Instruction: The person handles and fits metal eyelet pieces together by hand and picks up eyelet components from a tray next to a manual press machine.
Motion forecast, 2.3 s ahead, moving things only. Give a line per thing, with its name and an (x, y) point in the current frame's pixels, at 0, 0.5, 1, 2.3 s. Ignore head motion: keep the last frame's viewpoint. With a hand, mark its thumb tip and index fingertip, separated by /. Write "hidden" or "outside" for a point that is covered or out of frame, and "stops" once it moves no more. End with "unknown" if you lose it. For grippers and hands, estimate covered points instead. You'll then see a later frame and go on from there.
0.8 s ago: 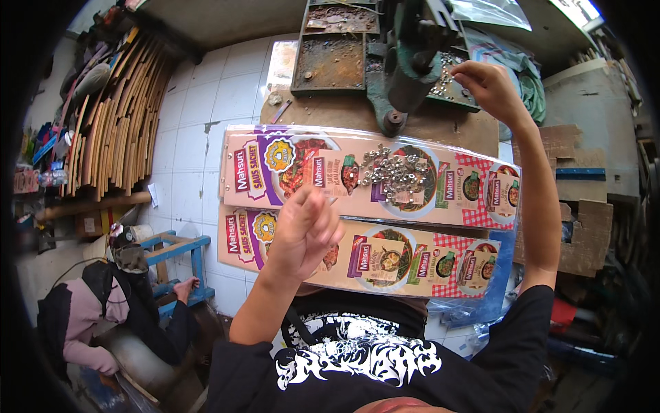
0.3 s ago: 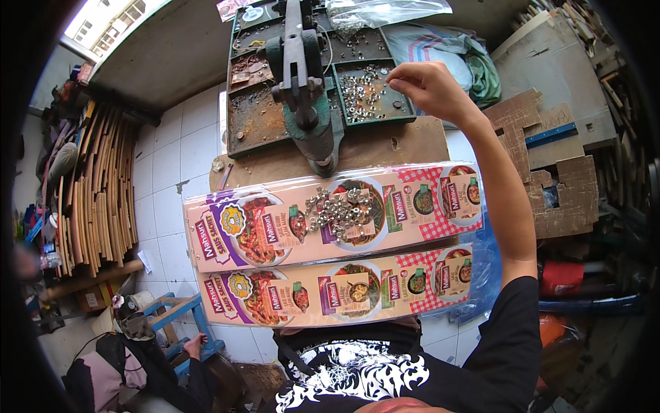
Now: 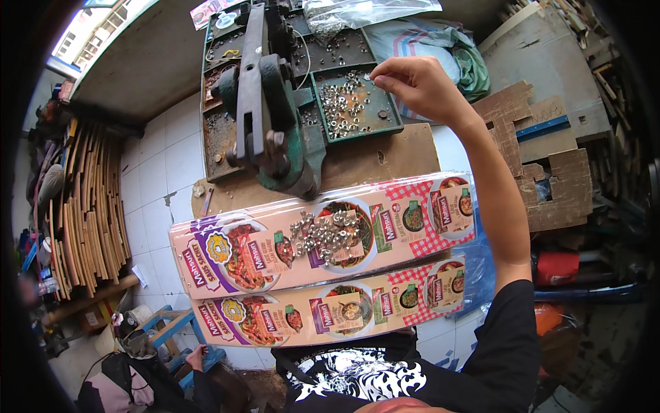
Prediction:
small silver metal eyelet: (368, 77) (362, 130) (341, 131) hidden
right hand: (378, 81)/(374, 77) (371, 126)/(371, 121) (349, 129)/(353, 123) (333, 109)/(326, 95)

